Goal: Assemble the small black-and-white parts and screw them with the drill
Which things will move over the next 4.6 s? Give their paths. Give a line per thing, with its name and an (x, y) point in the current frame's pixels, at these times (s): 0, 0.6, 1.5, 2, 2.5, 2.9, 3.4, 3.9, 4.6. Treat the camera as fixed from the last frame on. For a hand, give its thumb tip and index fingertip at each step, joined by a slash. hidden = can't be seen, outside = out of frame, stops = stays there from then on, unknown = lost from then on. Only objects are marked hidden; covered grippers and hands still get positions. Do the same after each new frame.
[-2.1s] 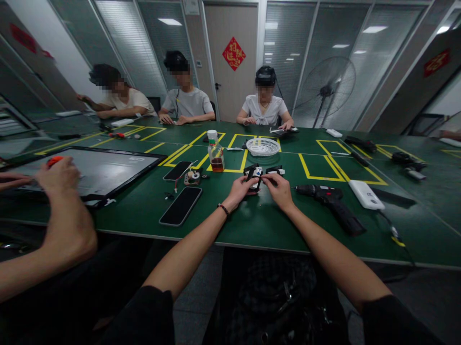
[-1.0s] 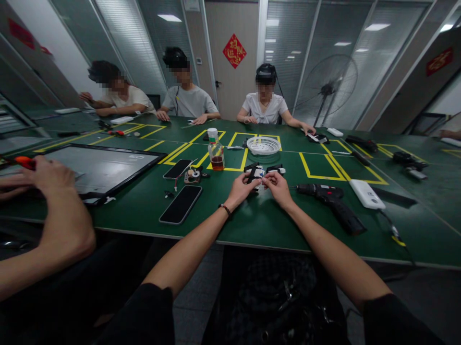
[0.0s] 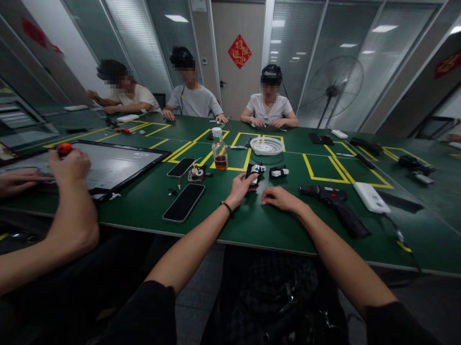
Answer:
small black-and-white part: (253, 177) (257, 178) (258, 178) (258, 179) (259, 179) (258, 178) (260, 179) (263, 182) (264, 185)
left hand: (257, 174)/(255, 174) (263, 182)/(256, 174) (265, 185)/(258, 175) (265, 185)/(258, 175) (265, 185)/(257, 175) (265, 184)/(257, 175) (267, 186)/(259, 174) (268, 187)/(263, 177) (267, 179)/(265, 178)
right hand: (263, 203)/(263, 203) (272, 180)/(272, 179) (268, 182)/(264, 182) (268, 183)/(265, 182) (268, 182)/(266, 183) (269, 182)/(266, 184) (268, 183)/(271, 181) (269, 183)/(274, 178) (269, 180)/(268, 176)

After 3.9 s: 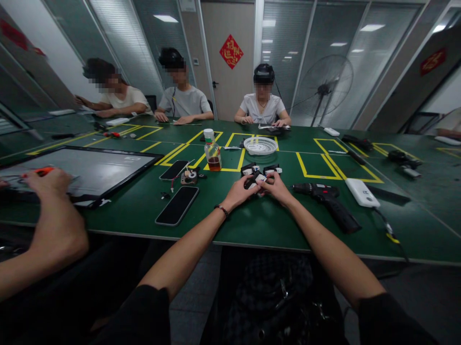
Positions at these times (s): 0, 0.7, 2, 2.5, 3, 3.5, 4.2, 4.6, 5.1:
small black-and-white part: (256, 182) (257, 185) (257, 186) (257, 186) (261, 183) (280, 178) (297, 171) stops
left hand: (261, 187)/(256, 177) (259, 179)/(258, 178) (256, 177)/(259, 182) (256, 178)/(258, 183) (260, 178)/(262, 179) (274, 178)/(276, 178) (281, 173)/(273, 168) (283, 178)/(274, 173) (281, 174)/(273, 177)
right hand: (261, 182)/(267, 178) (261, 180)/(261, 176) (262, 180)/(260, 182) (263, 179)/(262, 180) (265, 179)/(262, 176) (282, 178)/(277, 175) (296, 172)/(298, 170) (295, 173)/(298, 167) (297, 168)/(303, 160)

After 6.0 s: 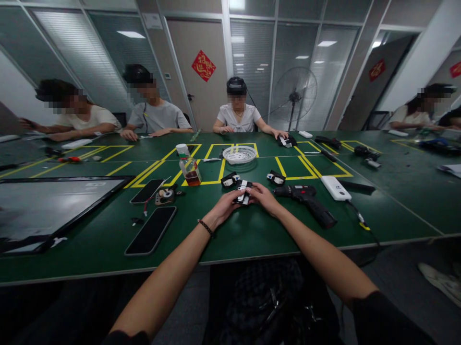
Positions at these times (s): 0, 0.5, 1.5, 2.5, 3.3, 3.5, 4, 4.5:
small black-and-white part: (243, 193) (242, 192) (234, 190) (230, 188) (232, 188) stops
black cordless drill: (306, 196) (306, 196) (306, 196) (293, 203) (290, 212) stops
left hand: (243, 191)/(247, 191) (245, 193)/(248, 191) (236, 188)/(238, 189) (234, 189)/(232, 185) stops
right hand: (249, 190)/(247, 186) (250, 190)/(248, 185) (284, 190)/(290, 180) (298, 206)/(289, 203) (295, 219)/(289, 216) stops

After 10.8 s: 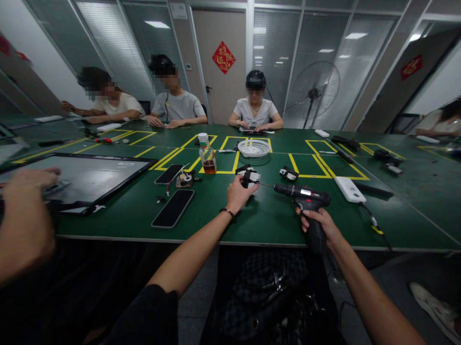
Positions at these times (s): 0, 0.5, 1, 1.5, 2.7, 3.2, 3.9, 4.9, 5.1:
black cordless drill: (310, 202) (309, 201) (309, 202) (334, 197) stops
left hand: (257, 186)/(246, 178) (257, 185)/(247, 178) (252, 180)/(244, 178) (255, 183)/(248, 179) (259, 185)/(257, 183) stops
right hand: (307, 211)/(304, 210) (307, 211)/(301, 208) (305, 208)/(300, 208) (329, 198)/(336, 205) (263, 183)/(263, 182) stops

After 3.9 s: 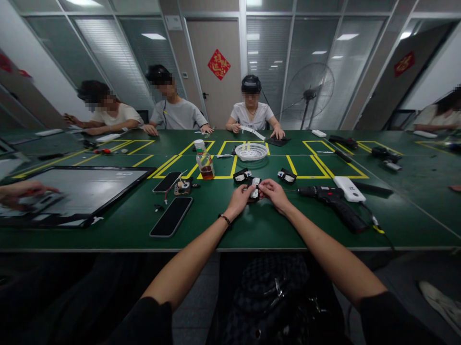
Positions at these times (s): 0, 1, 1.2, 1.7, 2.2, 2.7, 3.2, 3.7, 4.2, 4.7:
small black-and-white part: (254, 189) (254, 189) (254, 189) (255, 189) (255, 188) (256, 189) (258, 188) (257, 188) (263, 175) (261, 173)
left hand: (255, 186)/(254, 189) (258, 190)/(254, 188) (258, 190)/(255, 188) (257, 189)/(256, 186) (255, 188)/(257, 185) (256, 189)/(258, 186) (257, 188)/(258, 187) (258, 188)/(259, 187) (252, 186)/(251, 183) (249, 186)/(245, 181)
right hand: (262, 187)/(262, 186) (262, 189)/(263, 187) (262, 190)/(263, 188) (263, 189)/(263, 188) (261, 188)/(259, 182) (261, 188)/(261, 182) (262, 186)/(262, 181) (262, 186)/(260, 181) (261, 178)/(264, 170) (261, 176)/(263, 171)

